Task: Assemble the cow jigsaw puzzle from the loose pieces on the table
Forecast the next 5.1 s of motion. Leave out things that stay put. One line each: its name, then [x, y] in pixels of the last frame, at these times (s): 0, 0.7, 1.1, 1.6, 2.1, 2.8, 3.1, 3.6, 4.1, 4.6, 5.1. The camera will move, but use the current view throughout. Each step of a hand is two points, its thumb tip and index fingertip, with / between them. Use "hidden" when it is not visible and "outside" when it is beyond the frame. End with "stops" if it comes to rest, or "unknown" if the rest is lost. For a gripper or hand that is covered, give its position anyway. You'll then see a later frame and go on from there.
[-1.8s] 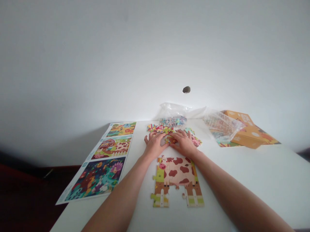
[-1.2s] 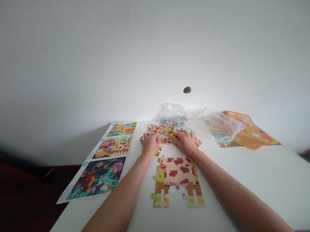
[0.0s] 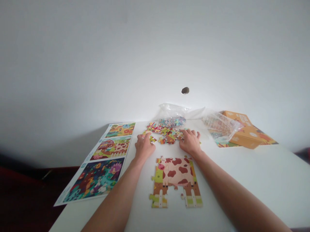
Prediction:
white fence puzzle piece: hidden hidden hidden hidden [173, 135] [168, 137] [166, 138] [168, 138] stops
left hand: [151, 144]/[151, 134] [166, 148]/[169, 143] [167, 147]/[168, 141] [167, 148]/[168, 141] [168, 147]/[168, 141] [167, 139]/[165, 131] [168, 138]/[164, 129] [167, 144]/[168, 132] stops
right hand: [183, 141]/[180, 131] [189, 140]/[186, 130] [177, 143]/[175, 131] [179, 142]/[175, 132] [179, 135]/[176, 132] [173, 140]/[169, 132] [169, 145]/[167, 133] [169, 144]/[170, 133] [171, 144]/[170, 132] stops

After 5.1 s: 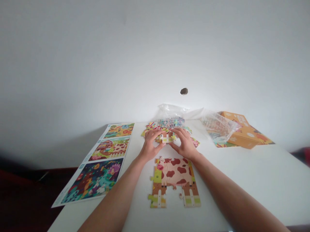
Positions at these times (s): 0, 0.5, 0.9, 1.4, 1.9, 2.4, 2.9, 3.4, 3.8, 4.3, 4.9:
assembled cow puzzle section: [174, 180] [174, 180] [174, 180] [172, 170] [170, 166] stops
white fence puzzle piece: [168, 137] [168, 137] [170, 133] [171, 132] [169, 155] [173, 178] [172, 182] stops
left hand: [164, 142]/[165, 132] [164, 142]/[165, 132] [168, 148]/[165, 133] [171, 169]/[174, 154] [167, 164]/[172, 153] [167, 164]/[176, 160] [168, 165]/[178, 160] [170, 174]/[179, 161] [170, 173]/[179, 161] [170, 174]/[179, 162] [170, 175]/[178, 164]
right hand: [171, 143]/[170, 131] [172, 142]/[170, 130] [174, 139]/[175, 129] [176, 137]/[179, 129] [175, 163]/[175, 155] [181, 185]/[175, 175] [181, 193]/[173, 182] [182, 193]/[171, 178] [182, 194]/[170, 175] [181, 193]/[171, 177] [182, 195]/[173, 182]

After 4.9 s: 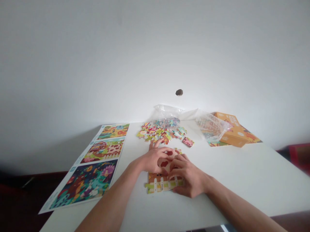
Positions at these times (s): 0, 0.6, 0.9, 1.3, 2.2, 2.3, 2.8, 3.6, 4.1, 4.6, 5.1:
assembled cow puzzle section: [166, 168] [166, 168] [166, 168] [168, 170] [169, 173] stops
white fence puzzle piece: [167, 184] [167, 184] [166, 183] [168, 191] stops
red and green patterned puzzle piece: hidden hidden hidden hidden hidden hidden hidden hidden [153, 136] [153, 134] [165, 138]
pink puzzle piece: [187, 142] [187, 142] [187, 142] [187, 142] [187, 142] [186, 141] [185, 138] [177, 139] [176, 141] hidden hidden
left hand: [165, 175]/[173, 164] [166, 174]/[173, 164] [165, 175]/[172, 165] [167, 175]/[175, 164] [162, 147]/[164, 148] [160, 144]/[162, 145] [158, 142]/[159, 145] [159, 145]/[158, 140] [160, 147]/[158, 141] [153, 139]/[153, 131] [161, 143]/[162, 134]
right hand: [176, 193]/[168, 181] [179, 194]/[167, 181] [178, 195]/[167, 184] [178, 169]/[175, 166] [181, 160]/[178, 154] [188, 153]/[185, 147] [186, 141]/[187, 137] [180, 142]/[176, 139] [173, 146]/[171, 143] [174, 145]/[170, 141] [171, 145]/[169, 131]

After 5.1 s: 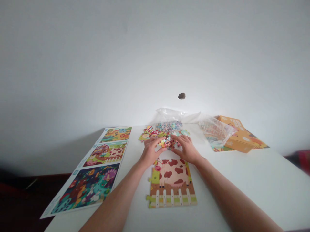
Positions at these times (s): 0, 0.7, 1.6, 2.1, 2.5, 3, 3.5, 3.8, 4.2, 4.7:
red and green patterned puzzle piece: [167, 142] [153, 139] hidden hidden hidden hidden hidden hidden hidden hidden
left hand: [164, 147]/[164, 138] [155, 143]/[154, 137] [166, 168]/[164, 164] [165, 168]/[163, 164] [164, 168]/[164, 164] [169, 170]/[172, 158] [169, 173]/[172, 164] [167, 160]/[170, 153] [162, 150]/[162, 146] [158, 147]/[159, 142]
right hand: [173, 149]/[172, 135] [177, 149]/[173, 144] [181, 162]/[180, 164] [181, 163]/[179, 165] [181, 163]/[179, 165] [180, 146]/[179, 143] [183, 145]/[182, 140] [187, 144]/[184, 140] [173, 153]/[171, 145] [181, 147]/[175, 146]

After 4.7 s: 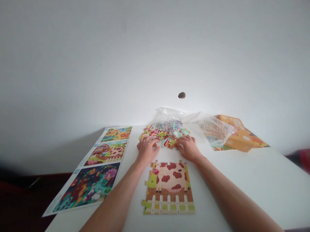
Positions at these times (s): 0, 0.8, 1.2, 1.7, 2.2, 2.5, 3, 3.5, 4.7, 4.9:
green grass puzzle piece: hidden [162, 135] [162, 135] [162, 137] [160, 142] [159, 142] [160, 142] [168, 144] [169, 141] [169, 142]
left hand: [158, 146]/[159, 141] [151, 143]/[151, 137] [152, 144]/[156, 140] [159, 146]/[163, 140] [158, 145]/[159, 138] [158, 146]/[157, 140] [159, 146]/[158, 139] [163, 143]/[165, 138] [165, 145]/[164, 143] [165, 145]/[164, 143]
right hand: [181, 147]/[175, 146] [178, 148]/[172, 141] [170, 152]/[169, 145] [180, 147]/[171, 145] [179, 146]/[175, 143] [180, 145]/[176, 143] [176, 146]/[174, 142] [171, 146]/[172, 147] [175, 141]/[174, 138] [175, 141]/[174, 138]

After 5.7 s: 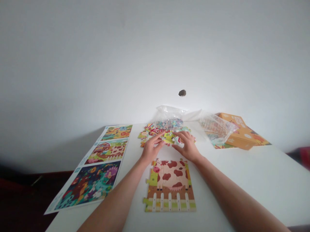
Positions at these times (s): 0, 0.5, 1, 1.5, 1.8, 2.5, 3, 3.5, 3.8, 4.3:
green grass puzzle piece: [169, 137] [169, 138] [169, 146] [169, 153] stops
left hand: [164, 142]/[164, 133] [164, 143]/[165, 133] [165, 151]/[165, 142] [164, 159]/[164, 149] [164, 161]/[164, 151] [164, 160]/[165, 151] [164, 160]/[164, 151] [166, 161]/[165, 151] [169, 162]/[166, 151] [169, 162]/[166, 151]
right hand: [173, 145]/[173, 133] [174, 144]/[173, 133] [174, 154]/[173, 142] [175, 161]/[173, 149] [174, 162]/[172, 150] [175, 162]/[173, 150] [175, 162]/[173, 150] [175, 162]/[173, 151] [174, 162]/[173, 151] [182, 155]/[172, 151]

